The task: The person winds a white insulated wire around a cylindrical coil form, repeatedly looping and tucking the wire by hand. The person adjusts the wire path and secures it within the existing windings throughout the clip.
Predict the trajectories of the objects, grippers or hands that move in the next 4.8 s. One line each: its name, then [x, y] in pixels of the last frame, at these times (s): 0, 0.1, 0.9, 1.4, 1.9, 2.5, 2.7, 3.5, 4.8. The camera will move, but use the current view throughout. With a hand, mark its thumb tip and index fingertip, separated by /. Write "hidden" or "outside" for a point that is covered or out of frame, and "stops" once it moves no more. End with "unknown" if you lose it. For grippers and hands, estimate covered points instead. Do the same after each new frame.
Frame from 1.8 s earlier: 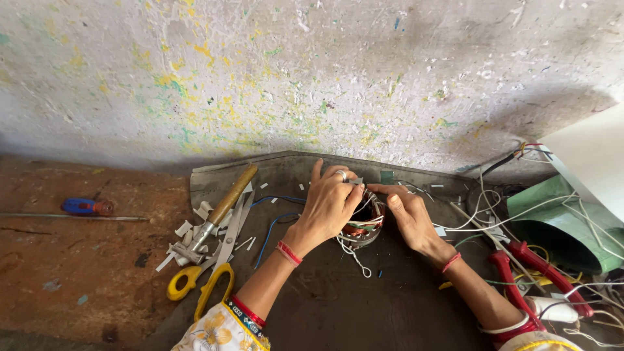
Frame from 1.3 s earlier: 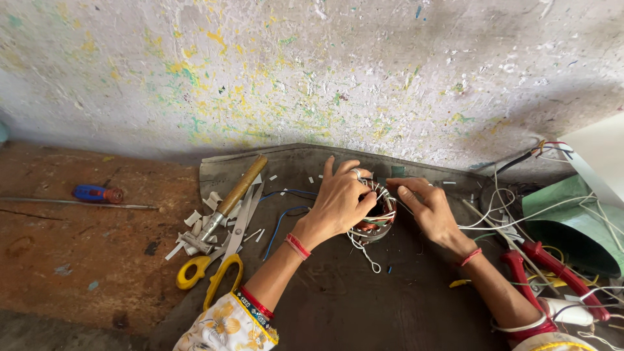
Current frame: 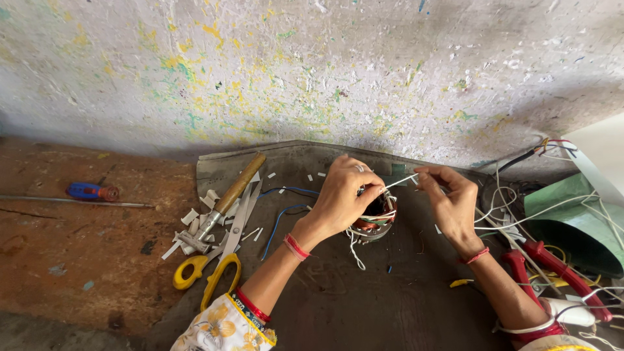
white binding wire: [400, 181] [403, 181] [429, 184] [445, 200] [366, 189] [364, 206] [367, 200] [381, 181] [396, 185]
bunch of white-sleeved lead wires: [375, 216] [375, 216] [375, 216] [375, 216] [375, 216] [375, 216] [375, 216] [354, 220] [353, 218]
left hand: [380, 189]/[379, 188] [381, 190]/[379, 188] [371, 186]/[372, 186] [366, 186]/[371, 185] [356, 186]/[355, 186] [356, 182]/[356, 180] [357, 182]/[355, 180] [332, 222]/[330, 220] [324, 183]/[334, 185]
right hand: [423, 176]/[419, 170] [428, 172]/[424, 168] [478, 158]/[472, 158] [390, 208]/[374, 199] [378, 197]/[371, 190] [373, 202]/[363, 197] [376, 190]/[370, 182] [410, 153]/[405, 148] [443, 145]/[441, 144]

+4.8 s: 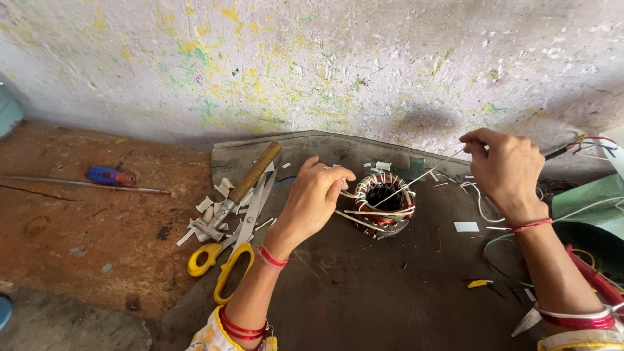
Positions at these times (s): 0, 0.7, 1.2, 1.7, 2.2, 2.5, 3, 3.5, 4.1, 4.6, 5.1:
white binding wire: [414, 181] [414, 181] [411, 180] [408, 177] [399, 183] [405, 177] [425, 169] [410, 183] [388, 203] [382, 191] [387, 181]
left hand: [339, 177]/[350, 179] [349, 206]/[351, 208] [357, 205]/[356, 205] [364, 207]/[354, 205] [356, 203]/[355, 202] [351, 209]/[350, 209] [352, 208]/[352, 210] [354, 207]/[350, 207] [355, 205]/[351, 206] [354, 204]/[351, 205] [389, 197]/[390, 196]
right hand: [467, 141]/[465, 139] [461, 144]/[461, 141] [447, 147]/[443, 139] [434, 152]/[433, 145] [419, 163]/[414, 154] [446, 148]/[437, 144] [477, 129]/[480, 125] [451, 147]/[444, 138] [392, 193]/[391, 187] [395, 178]/[395, 182] [394, 171]/[391, 180]

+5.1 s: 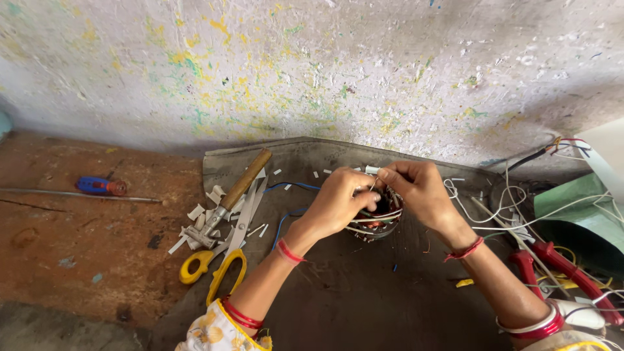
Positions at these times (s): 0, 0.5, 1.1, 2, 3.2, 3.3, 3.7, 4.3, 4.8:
white binding wire: [375, 182] [414, 154] [361, 178] [405, 150] [373, 164] [367, 162] [381, 166] [412, 156] [423, 143]
left hand: [377, 197]/[378, 196] [356, 173]/[361, 177] [356, 164]/[362, 162] [358, 154]/[365, 161] [369, 152]/[373, 159] [363, 153]/[368, 157] [367, 160]/[370, 164] [359, 157]/[364, 162] [360, 156]/[364, 161]
right hand: [382, 172]/[379, 181] [477, 125]/[475, 139] [380, 173]/[384, 174] [461, 142]/[463, 137] [384, 175]/[389, 167] [375, 174]/[377, 165] [402, 163]/[404, 158] [488, 143]/[501, 136] [510, 110]/[508, 113]

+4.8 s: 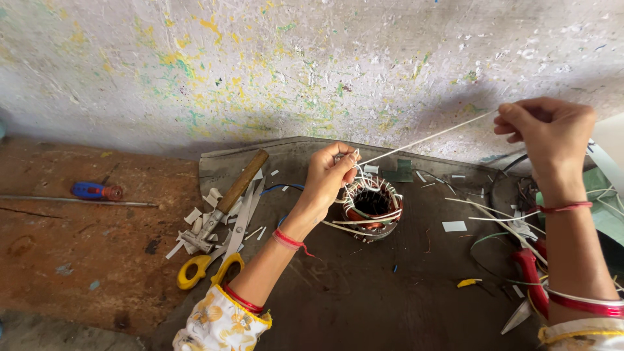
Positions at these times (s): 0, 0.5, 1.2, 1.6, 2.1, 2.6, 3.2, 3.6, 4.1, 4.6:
white binding wire: [419, 141] [377, 151] [447, 189] [428, 207] [422, 213] [415, 234] [424, 235] [422, 236] [419, 233] [413, 230]
bunch of white-sleeved lead wires: [354, 222] [354, 222] [354, 222] [350, 224] [350, 223] [353, 219] [354, 213] [348, 215] [346, 210] [343, 207]
left hand: [355, 156]/[360, 161] [341, 148]/[346, 154] [327, 170]/[324, 172] [312, 207]/[313, 205] [320, 231]/[323, 220] [324, 222]/[323, 215] [322, 203]/[325, 201] [318, 216]/[328, 207] [314, 199]/[333, 182] [293, 174]/[318, 160]
right hand: [506, 106]/[504, 109] [613, 94]/[604, 93] [498, 115]/[487, 111] [435, 147]/[418, 144] [423, 168]/[406, 167] [429, 195]/[417, 190] [444, 180]/[446, 181] [445, 181]/[436, 178] [446, 187]/[434, 184] [428, 191]/[414, 189]

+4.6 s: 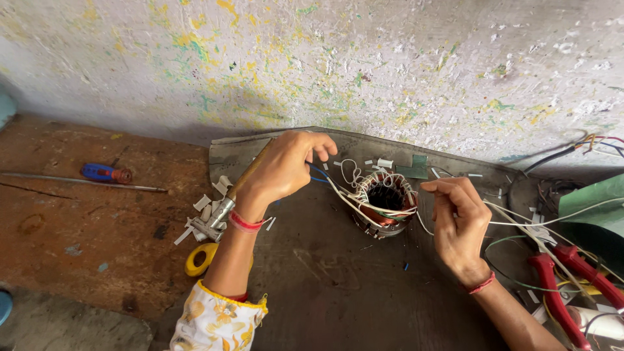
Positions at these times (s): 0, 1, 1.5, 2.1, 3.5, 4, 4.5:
white binding wire: [426, 229] [413, 211] [422, 224] [406, 186] stops
bunch of white-sleeved lead wires: [354, 202] [362, 206] [363, 208] [358, 208] [371, 215] [374, 216] [378, 218]
left hand: [303, 165]/[329, 152] [331, 179]/[345, 179] [334, 192]/[346, 185] [339, 198]/[342, 191] [353, 215]/[355, 207] [359, 214]/[359, 202] [361, 216]/[359, 206]
right hand: [443, 189]/[429, 186] [423, 203]/[413, 195] [438, 197]/[428, 181] [375, 224]/[379, 208] [385, 227]/[389, 216] [393, 227]/[392, 218] [388, 233]/[392, 214]

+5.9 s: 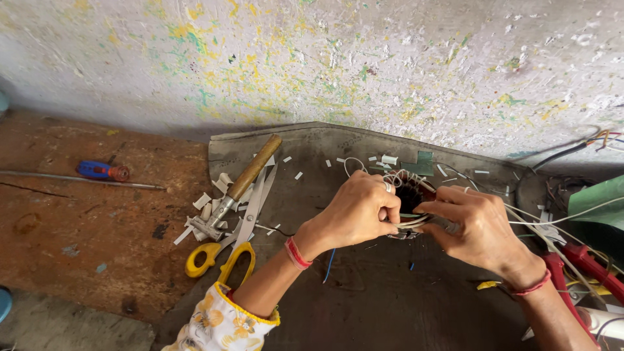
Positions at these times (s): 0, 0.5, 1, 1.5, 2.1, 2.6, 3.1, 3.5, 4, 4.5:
white binding wire: [425, 183] [425, 183] [425, 183] [425, 183] [425, 183] [425, 183] [425, 183] [458, 226] [469, 176] [402, 179]
left hand: [393, 230]/[386, 225] [387, 223]/[383, 216] [378, 230]/[372, 214] [381, 231]/[373, 211] [387, 230]/[387, 218] [384, 228]/[377, 216] [380, 219]/[396, 218] [398, 231]/[393, 223] [398, 229]/[391, 223] [397, 226]/[386, 219]
right hand: [430, 227]/[421, 208] [409, 235]/[412, 213] [418, 234]/[417, 215] [418, 233]/[421, 215] [420, 230]/[420, 214] [425, 224]/[420, 212] [424, 224]/[419, 212] [440, 206]/[436, 201] [539, 163]/[552, 140] [398, 185]/[396, 171]

